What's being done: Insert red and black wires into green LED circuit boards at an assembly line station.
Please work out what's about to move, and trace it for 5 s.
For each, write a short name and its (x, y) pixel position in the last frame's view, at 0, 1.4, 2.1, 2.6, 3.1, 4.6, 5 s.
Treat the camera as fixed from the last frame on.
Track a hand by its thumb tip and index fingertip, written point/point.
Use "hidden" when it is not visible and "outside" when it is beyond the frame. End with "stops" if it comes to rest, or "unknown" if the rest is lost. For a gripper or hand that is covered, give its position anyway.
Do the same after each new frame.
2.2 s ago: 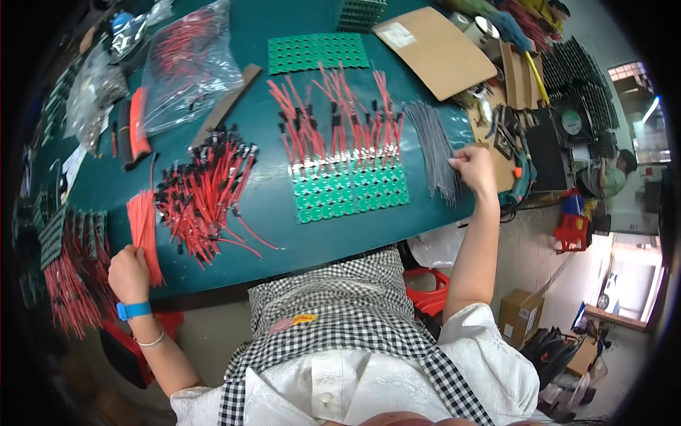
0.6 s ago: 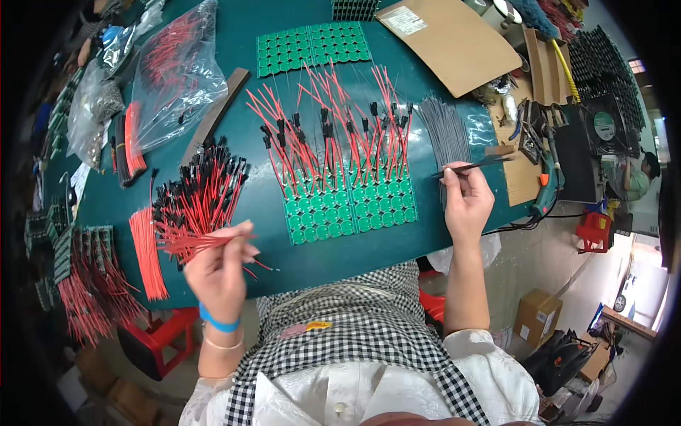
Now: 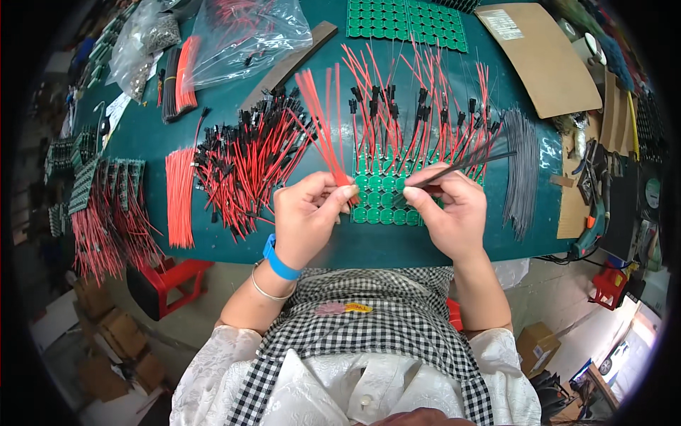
bunch of red wires: (326, 133) (359, 125) (342, 134) (346, 138) (348, 141) (345, 132) (359, 135)
bunch of black wires: (455, 167) (453, 158) (449, 158) (419, 160) (454, 161) (461, 158) (416, 147)
left hand: (349, 188)/(351, 186) (361, 186)/(359, 173) (367, 192)/(367, 184) (371, 187)/(367, 181) (371, 186)/(368, 180) (374, 192)/(373, 185) (385, 187)/(378, 181)
right hand: (408, 188)/(411, 181) (396, 178)/(399, 169) (400, 181)/(404, 176) (392, 181)/(396, 172) (411, 183)/(412, 174) (412, 178)/(416, 175) (400, 180)/(403, 165)

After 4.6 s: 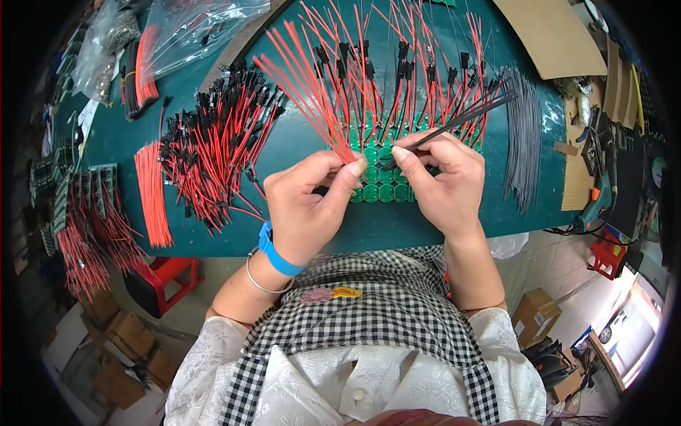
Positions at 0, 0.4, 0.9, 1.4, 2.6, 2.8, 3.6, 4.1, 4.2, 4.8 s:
bunch of red wires: (315, 100) (332, 102) (348, 102) (356, 93) (359, 95) (362, 93) (366, 91) (365, 90) (366, 90) (374, 95)
bunch of black wires: (455, 122) (400, 111) (462, 132) (477, 132) (471, 130) (424, 100) (490, 135) (487, 140) (488, 140) (455, 107)
left hand: (354, 166)/(353, 159) (367, 160)/(359, 154) (372, 160)/(363, 155) (365, 160)/(364, 141) (386, 160)/(380, 153) (386, 159)/(380, 152) (387, 162)/(386, 147) (400, 157)/(394, 151) stops
right hand: (398, 147)/(403, 144) (384, 151)/(387, 133) (412, 159)/(414, 153) (416, 156)/(416, 147) (415, 150)/(419, 146) (405, 150)/(405, 135) (429, 151)/(431, 145) (429, 150)/(433, 143) (430, 150)/(433, 143) (429, 150)/(430, 125)

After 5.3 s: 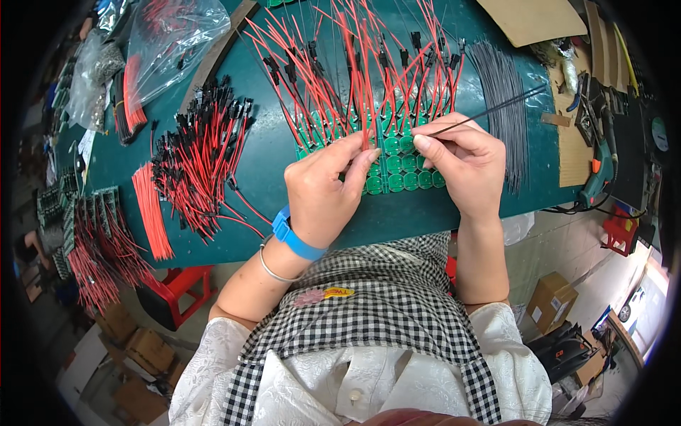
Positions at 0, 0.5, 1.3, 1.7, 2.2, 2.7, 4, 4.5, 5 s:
bunch of red wires: (358, 82) (359, 82) (365, 91) (366, 88) (363, 90) (377, 89) (337, 106) (341, 110) (385, 92)
bunch of black wires: (482, 113) (471, 114) (437, 102) (421, 97) (482, 105) (483, 122) hidden hidden hidden
left hand: (366, 151)/(364, 135) (384, 149)/(381, 141) (388, 147)/(383, 139) (388, 146)/(382, 141) (390, 148)/(381, 141) (382, 150)/(378, 139) (395, 146)/(390, 143) (399, 148)/(393, 143) (398, 149)/(390, 134)
right hand: (416, 139)/(416, 130) (415, 134)/(417, 126) (412, 136)/(410, 109) (408, 137)/(402, 102) (438, 145)/(442, 120) (431, 144)/(431, 143) (466, 129)/(467, 122) (518, 142)/(523, 134) (527, 138)/(523, 135)

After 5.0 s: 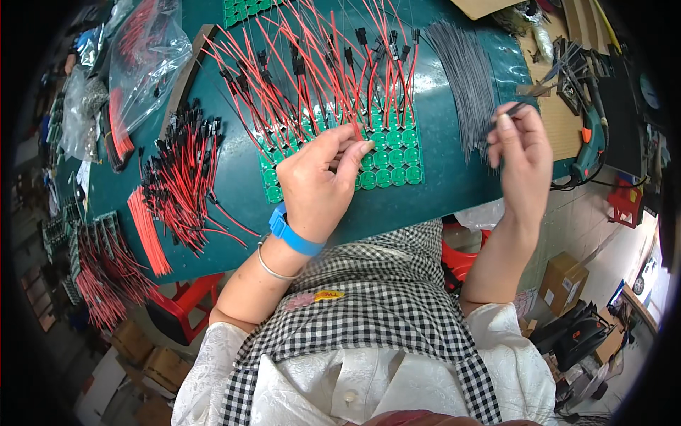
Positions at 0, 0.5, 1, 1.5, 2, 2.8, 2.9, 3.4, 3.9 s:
bunch of red wires: (343, 91) (326, 104) (342, 111) (318, 133) (326, 149) (361, 97) (353, 99) (384, 81) (404, 76)
bunch of black wires: (537, 88) (500, 110) (468, 96) (466, 104) (406, 81) (478, 95) (480, 97) (462, 87) (473, 90)
left hand: (364, 144)/(354, 130) (367, 146)/(362, 140) (378, 141)/(374, 136) (378, 141)/(372, 135) (377, 143)/(374, 136) (373, 141)/(369, 106) (370, 142)/(365, 107) (389, 140)/(386, 130) (391, 137)/(389, 127)
right hand: (501, 114)/(496, 112) (438, 124)/(439, 115) (407, 132)/(410, 126) (406, 134)/(408, 124) (394, 134)/(393, 117) (415, 135)/(418, 129) (417, 132)/(420, 127) (414, 135)/(416, 128) (425, 132)/(429, 123)

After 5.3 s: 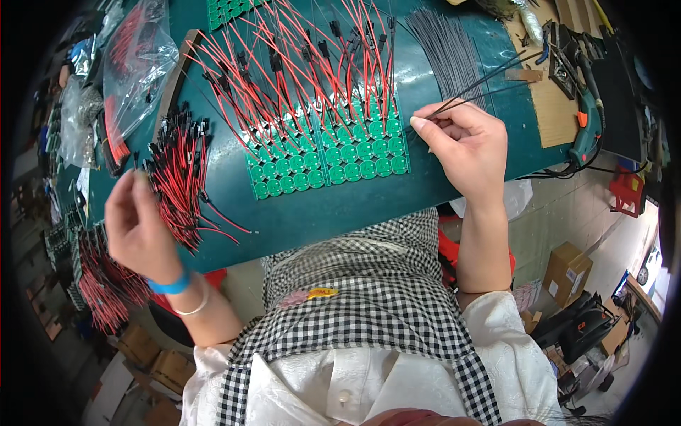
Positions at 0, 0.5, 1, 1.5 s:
left hand: (146, 180)/(139, 173) (153, 242)/(148, 247) (155, 240)/(153, 247) (151, 249)/(150, 256)
right hand: (417, 120)/(421, 115) (409, 115)/(412, 97) (496, 108)/(500, 87) (496, 109)/(500, 92)

